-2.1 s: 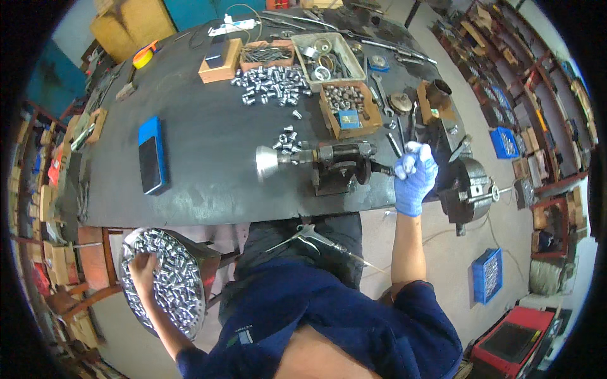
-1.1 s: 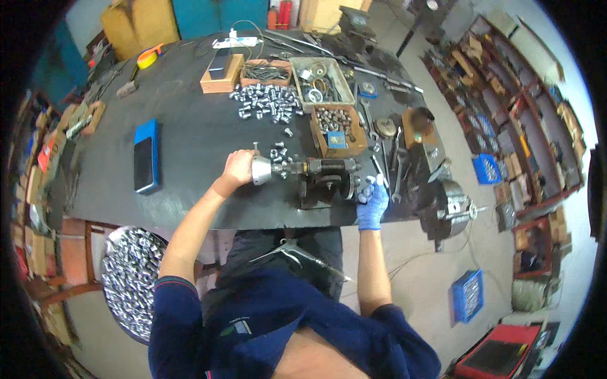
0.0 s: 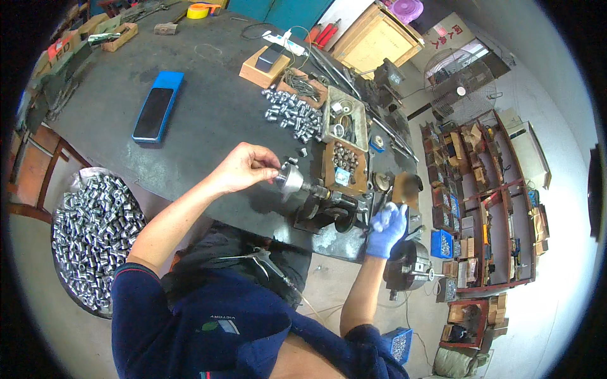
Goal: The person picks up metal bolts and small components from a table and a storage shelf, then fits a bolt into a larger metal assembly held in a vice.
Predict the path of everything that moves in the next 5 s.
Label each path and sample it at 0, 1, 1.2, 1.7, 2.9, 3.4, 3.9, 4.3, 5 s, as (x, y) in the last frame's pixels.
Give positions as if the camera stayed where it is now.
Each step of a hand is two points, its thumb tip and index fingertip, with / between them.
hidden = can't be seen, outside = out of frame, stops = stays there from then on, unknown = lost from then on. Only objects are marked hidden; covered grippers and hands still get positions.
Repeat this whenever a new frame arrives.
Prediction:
black crank handle: (377, 218) (365, 199) (376, 206) (355, 219) (353, 222) (353, 227) (357, 226) (364, 229) (375, 208)
left hand: (276, 175)/(280, 169) (280, 177)/(282, 170) (278, 176)/(279, 169) (265, 171)/(266, 164) (289, 178)/(292, 172) (271, 165)/(270, 162) (278, 175)/(281, 170) (278, 175)/(280, 175) (274, 182)/(283, 172)
right hand: (407, 208)/(390, 207) (375, 186)/(367, 188) (405, 194)/(392, 191) (370, 208)/(361, 209) (369, 218)/(360, 219) (371, 222)/(359, 221) (376, 222)/(363, 221) (385, 225)/(370, 225) (407, 192)/(391, 192)

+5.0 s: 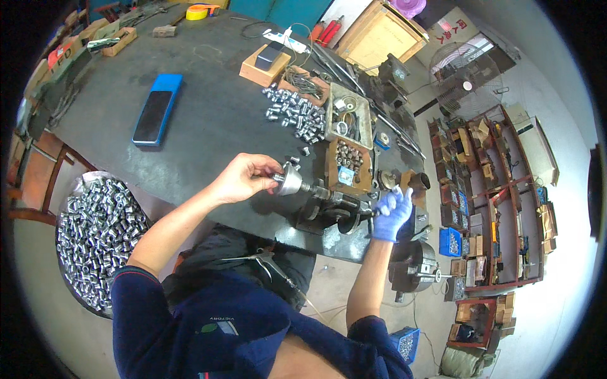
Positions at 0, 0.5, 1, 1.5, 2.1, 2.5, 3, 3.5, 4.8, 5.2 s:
black crank handle: (379, 208) (361, 220) (376, 200) (362, 217) (368, 237) (360, 220) (358, 227) (362, 227) (369, 230) (363, 211)
small chrome fitting: hidden hidden hidden hidden hidden hidden (267, 172) (280, 176) stops
left hand: (274, 184)/(282, 173) (277, 184)/(282, 173) (282, 171)/(276, 180) (278, 170)/(276, 174) (109, 222)/(105, 218) (264, 187)/(274, 179) (266, 181)/(268, 173) (277, 181)/(281, 173) (280, 180)/(282, 173) (284, 173)/(282, 175)
right hand: (412, 191)/(396, 191) (372, 214)/(366, 211) (402, 182)/(390, 184) (374, 205)/(366, 205) (404, 230)/(389, 224) (376, 212)/(367, 214) (375, 222)/(364, 221) (380, 221)/(367, 221) (388, 225)/(373, 225) (377, 197)/(368, 197)

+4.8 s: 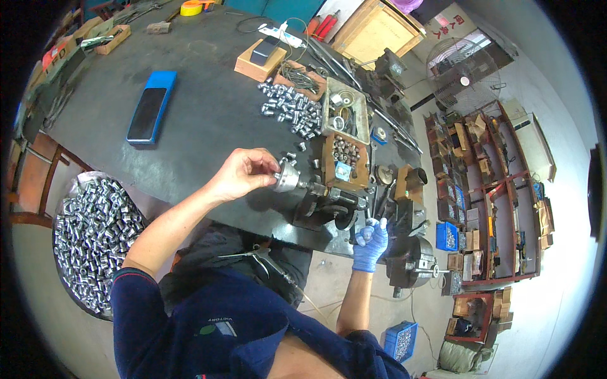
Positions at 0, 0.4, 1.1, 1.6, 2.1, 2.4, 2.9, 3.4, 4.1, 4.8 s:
black crank handle: (366, 226) (360, 205) (360, 204) (366, 229) (354, 214) (354, 222) (357, 222) (358, 222) (373, 196) (366, 194)
small chrome fitting: hidden hidden hidden hidden hidden hidden (264, 160) (276, 174) stops
left hand: (275, 176)/(277, 170) (278, 169)/(277, 171) (264, 163)/(264, 166) (105, 216)/(100, 206) (275, 167)/(280, 158) (265, 172)/(270, 163) (260, 168)/(262, 161) (272, 174)/(275, 169) (273, 172)/(275, 169) (276, 162)/(272, 164)
right hand: (385, 219)/(370, 220) (373, 191)/(365, 192) (373, 194)/(364, 195) (405, 223)/(390, 217) (371, 208)/(362, 209) (372, 216)/(361, 215) (376, 215)/(363, 215) (379, 218)/(365, 217) (403, 182)/(390, 182) (386, 172)/(376, 176)

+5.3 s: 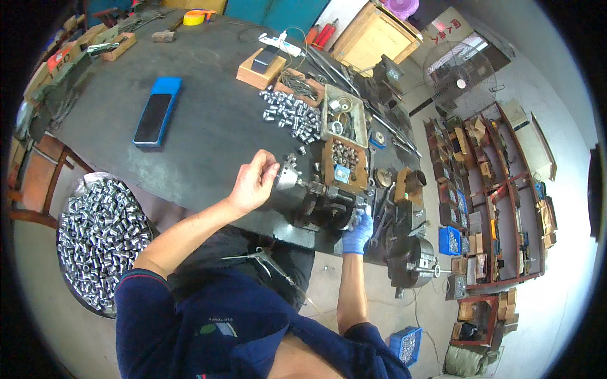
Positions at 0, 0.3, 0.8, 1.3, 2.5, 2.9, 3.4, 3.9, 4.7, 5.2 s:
metal air blow gun: (263, 257) (263, 257) (263, 257) (259, 263) (295, 274) (282, 271) (281, 270) (298, 280) (291, 276) (277, 266)
black crank handle: (358, 217) (356, 213) (367, 227) (351, 239) stops
small chrome fitting: (277, 174) (275, 175) (269, 174) (227, 207) (225, 247) (219, 245) (223, 243) (216, 244) (222, 258) (224, 262)
left hand: (277, 165)/(271, 164) (275, 165)/(270, 167) (267, 165)/(268, 164) (222, 211)/(229, 200) (227, 253)/(227, 242) (225, 251)/(222, 243) (216, 231)/(224, 241) (214, 235)/(217, 245) (223, 250)/(222, 259) (226, 267)/(227, 255)
right hand: (369, 209)/(362, 211) (366, 202)/(358, 202) (404, 220)/(390, 216) (252, 264)/(265, 256) (287, 288)/(284, 284) (274, 282)/(279, 280) (273, 280)/(278, 281) (291, 293)/(300, 292) (283, 287)/(288, 286) (271, 277)/(278, 277)

